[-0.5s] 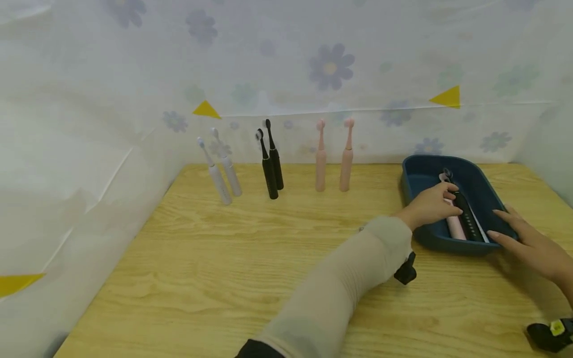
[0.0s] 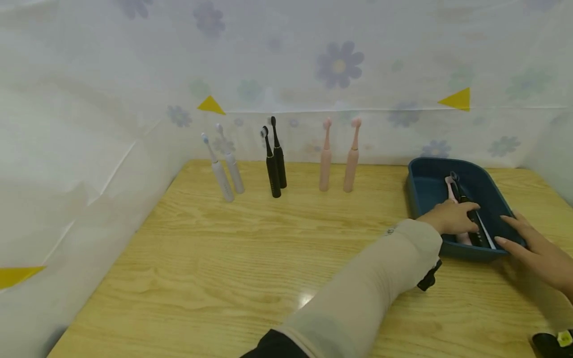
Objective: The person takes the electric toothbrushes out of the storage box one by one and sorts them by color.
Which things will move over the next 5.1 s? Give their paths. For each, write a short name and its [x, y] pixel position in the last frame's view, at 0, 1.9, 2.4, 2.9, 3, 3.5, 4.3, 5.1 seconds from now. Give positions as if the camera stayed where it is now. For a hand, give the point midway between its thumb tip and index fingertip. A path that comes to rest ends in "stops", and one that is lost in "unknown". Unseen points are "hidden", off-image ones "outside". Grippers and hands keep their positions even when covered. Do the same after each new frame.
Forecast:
pink electric toothbrush: [457, 214] hidden hidden [461, 208] [462, 204] [462, 187] [432, 173] [390, 167]

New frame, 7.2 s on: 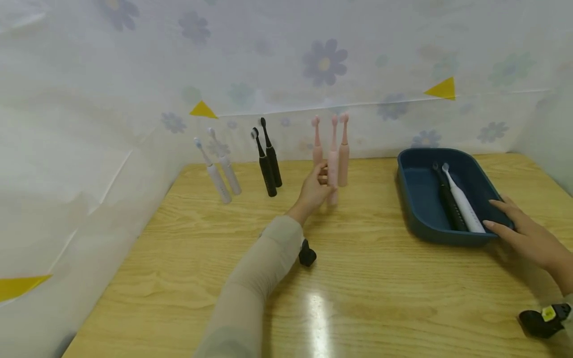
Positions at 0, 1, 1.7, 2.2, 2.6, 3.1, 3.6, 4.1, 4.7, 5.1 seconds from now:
left hand: [336, 174] [337, 175] [336, 175] [336, 174] [332, 172] [325, 177] [341, 184] [369, 188] [412, 190] [433, 192]

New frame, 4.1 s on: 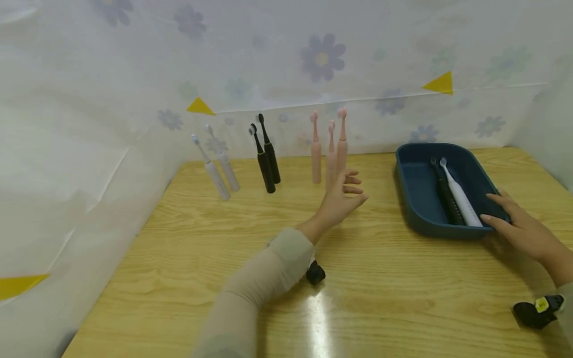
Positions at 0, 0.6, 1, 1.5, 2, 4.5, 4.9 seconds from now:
left hand: [367, 184] [409, 185] [431, 187] [444, 186] [459, 186] unknown

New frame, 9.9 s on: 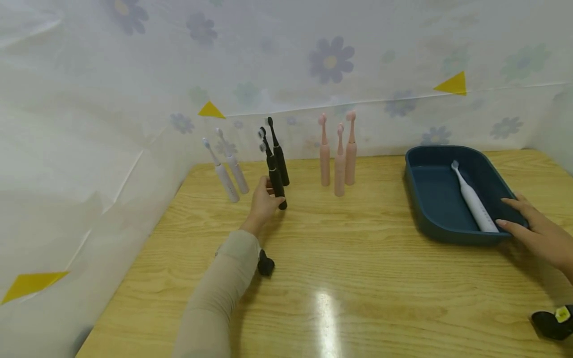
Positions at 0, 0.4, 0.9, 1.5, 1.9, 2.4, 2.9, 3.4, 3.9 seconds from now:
left hand: [283, 188] [281, 186] [280, 186] [275, 187] [288, 190] [323, 187] [362, 192] [402, 189] unknown

